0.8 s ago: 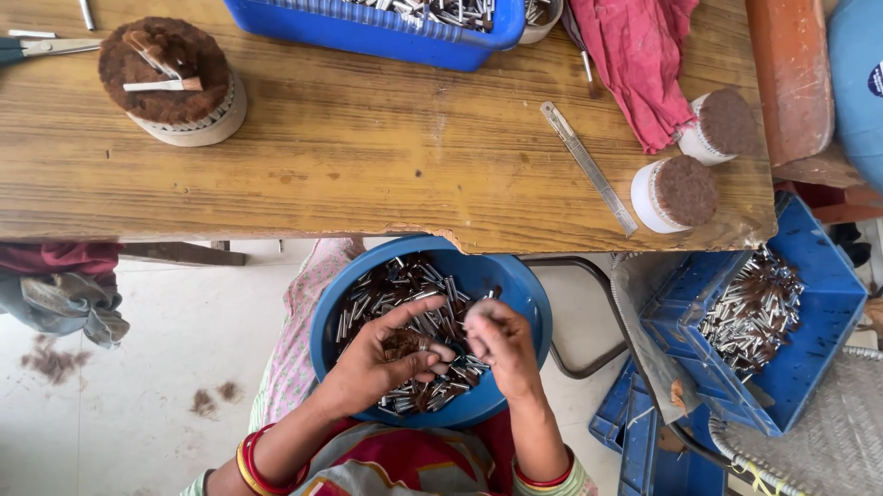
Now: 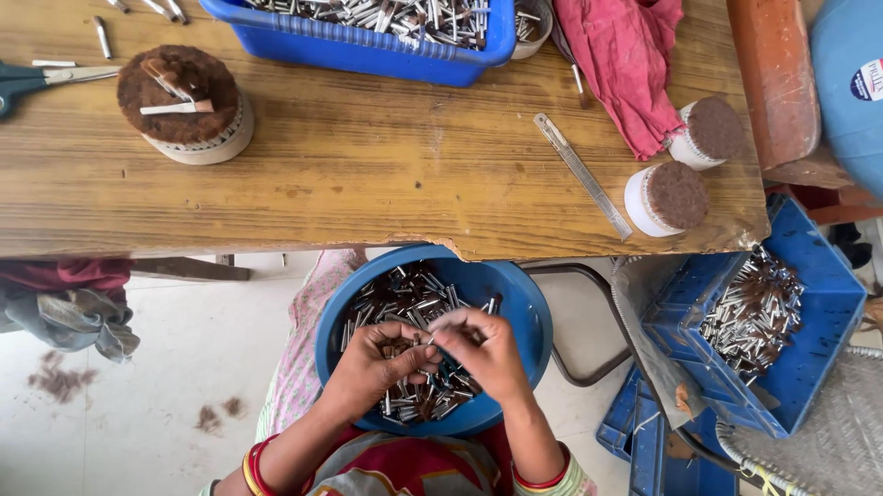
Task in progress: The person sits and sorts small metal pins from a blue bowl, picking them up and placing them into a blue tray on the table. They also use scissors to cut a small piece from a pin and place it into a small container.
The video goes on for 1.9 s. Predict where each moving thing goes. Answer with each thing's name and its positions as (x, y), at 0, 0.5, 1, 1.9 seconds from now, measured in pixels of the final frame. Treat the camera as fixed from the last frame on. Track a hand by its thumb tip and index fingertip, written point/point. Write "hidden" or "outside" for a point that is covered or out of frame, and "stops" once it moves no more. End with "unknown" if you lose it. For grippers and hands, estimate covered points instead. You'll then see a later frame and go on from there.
bunch of metal pins with brown bristles: (408, 349) (398, 337) (395, 329) (407, 359)
left hand: (423, 350)/(428, 344) (414, 341)/(413, 301) (397, 334)/(405, 302) (425, 367)/(430, 316)
right hand: (454, 320)/(454, 328) (430, 327)/(428, 322) (408, 297)/(410, 297) (406, 388)/(396, 336)

